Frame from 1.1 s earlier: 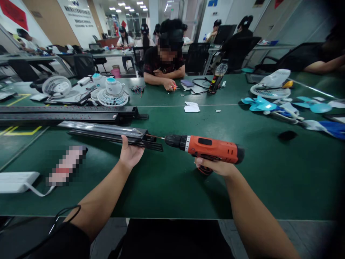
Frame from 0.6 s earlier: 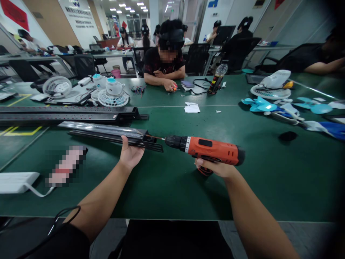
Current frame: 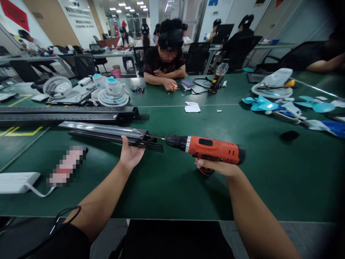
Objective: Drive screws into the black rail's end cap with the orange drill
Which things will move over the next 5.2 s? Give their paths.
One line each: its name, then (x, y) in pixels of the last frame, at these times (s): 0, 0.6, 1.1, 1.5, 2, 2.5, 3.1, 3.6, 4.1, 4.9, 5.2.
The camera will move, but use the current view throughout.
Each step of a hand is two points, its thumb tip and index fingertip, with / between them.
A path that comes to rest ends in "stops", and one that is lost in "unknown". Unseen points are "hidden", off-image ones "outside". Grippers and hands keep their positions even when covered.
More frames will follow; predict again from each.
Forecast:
right hand: (196, 161)/(197, 161) (197, 165)/(194, 161) (197, 164)/(190, 155) (197, 163)/(190, 155) (197, 163)/(190, 154) (196, 163)/(191, 155) (196, 162)/(191, 157) (195, 162)/(194, 162) (196, 163)/(195, 162) (196, 161)/(195, 162) (196, 163)/(192, 158)

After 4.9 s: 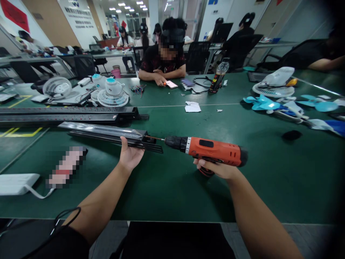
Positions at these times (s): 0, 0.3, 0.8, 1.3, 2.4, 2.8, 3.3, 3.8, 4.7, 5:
right hand: (197, 162)/(196, 162) (197, 165)/(193, 159) (197, 164)/(192, 157) (197, 164)/(192, 156) (197, 165)/(192, 160) stops

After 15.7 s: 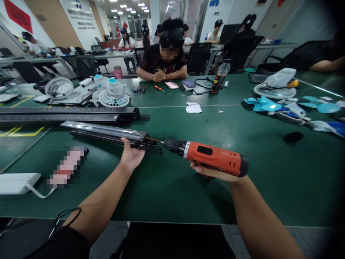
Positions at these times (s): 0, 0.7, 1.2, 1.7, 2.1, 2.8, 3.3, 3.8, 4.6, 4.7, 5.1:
orange cordless drill: (208, 158) (208, 157) (208, 157) (208, 156) (208, 154) (208, 148) (204, 144) (202, 142) (203, 144) stops
right hand: (196, 168)/(192, 166) (195, 169)/(193, 167) (196, 169)/(192, 165) (195, 168)/(193, 167) (195, 166)/(194, 165) (195, 161)/(190, 151) stops

